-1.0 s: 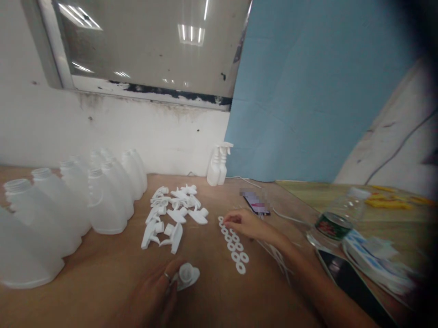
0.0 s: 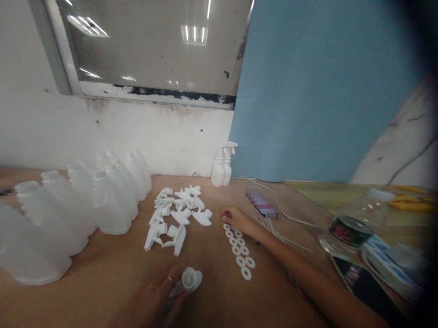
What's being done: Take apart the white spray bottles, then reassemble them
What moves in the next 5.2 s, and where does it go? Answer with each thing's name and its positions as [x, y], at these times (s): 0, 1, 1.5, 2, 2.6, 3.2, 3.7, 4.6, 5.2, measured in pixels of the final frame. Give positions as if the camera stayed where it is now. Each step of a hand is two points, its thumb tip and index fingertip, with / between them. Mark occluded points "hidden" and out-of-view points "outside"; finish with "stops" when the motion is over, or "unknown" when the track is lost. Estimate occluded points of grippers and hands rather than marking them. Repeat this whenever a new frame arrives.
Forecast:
white ring gasket: [224, 217] [189, 277] [190, 273] hidden hidden hidden hidden hidden hidden
left hand: [184, 290]/[191, 271] [182, 291]/[190, 272] [179, 295]/[193, 280] [177, 292]/[193, 279] [183, 296]/[184, 287] [181, 290]/[187, 286] [181, 291]/[192, 283] [182, 297]/[186, 284] [180, 293]/[185, 289]
right hand: [225, 218]/[222, 218] [201, 293]/[186, 281] [195, 292]/[191, 283] [195, 289]/[192, 285] [193, 288]/[189, 285] [194, 284]/[193, 285] [197, 302]/[178, 279] [255, 213]/[259, 221] [255, 221]/[257, 225]

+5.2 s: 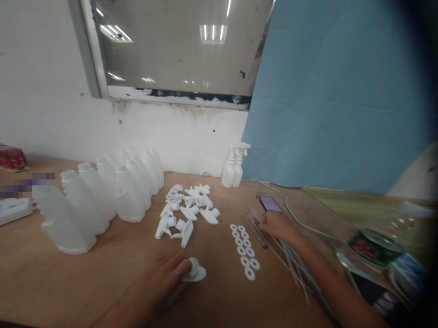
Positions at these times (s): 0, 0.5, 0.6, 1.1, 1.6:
thin translucent dip tube: hidden [285, 197] [279, 188] [224, 227] [225, 223]
left hand: [184, 279]/[189, 276] [180, 284]/[195, 269] [180, 283]/[196, 269] [176, 283]/[194, 266] [178, 284]/[192, 274]
right hand: [263, 224]/[266, 228] [283, 190]/[279, 183] [276, 192]/[272, 185] [210, 246]/[207, 249] [195, 254]/[195, 262]

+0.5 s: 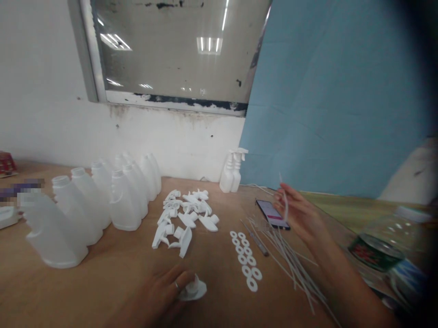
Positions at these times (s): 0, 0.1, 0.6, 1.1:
thin translucent dip tube: [285, 202] [279, 194] [224, 235] [226, 231]
right hand: [282, 196]/[278, 189] [275, 198]/[271, 191] [210, 255]/[207, 259] [195, 265]/[195, 274]

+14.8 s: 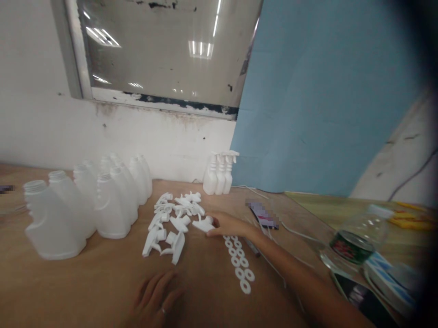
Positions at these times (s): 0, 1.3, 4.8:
white trigger spray head: [205, 224] [182, 297] [185, 299]
white ring gasket: [246, 287] [226, 324] hidden
left hand: [176, 322]/[182, 289] [169, 310]/[177, 285] [166, 314]/[182, 280]
right hand: [209, 234]/[205, 223] outside unknown

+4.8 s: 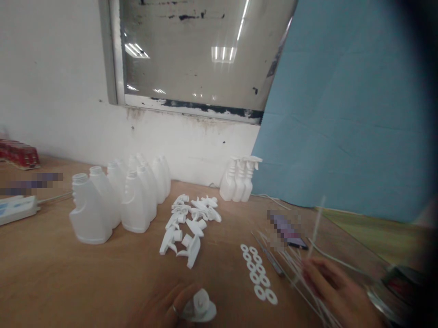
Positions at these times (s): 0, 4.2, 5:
white trigger spray head: [199, 307] outside [399, 310]
thin translucent dip tube: hidden [296, 253] [277, 269]
white plastic bottle: [90, 212] [160, 240] [175, 249]
left hand: [180, 318]/[198, 286] [157, 252]/[154, 226] [158, 259]/[168, 235]

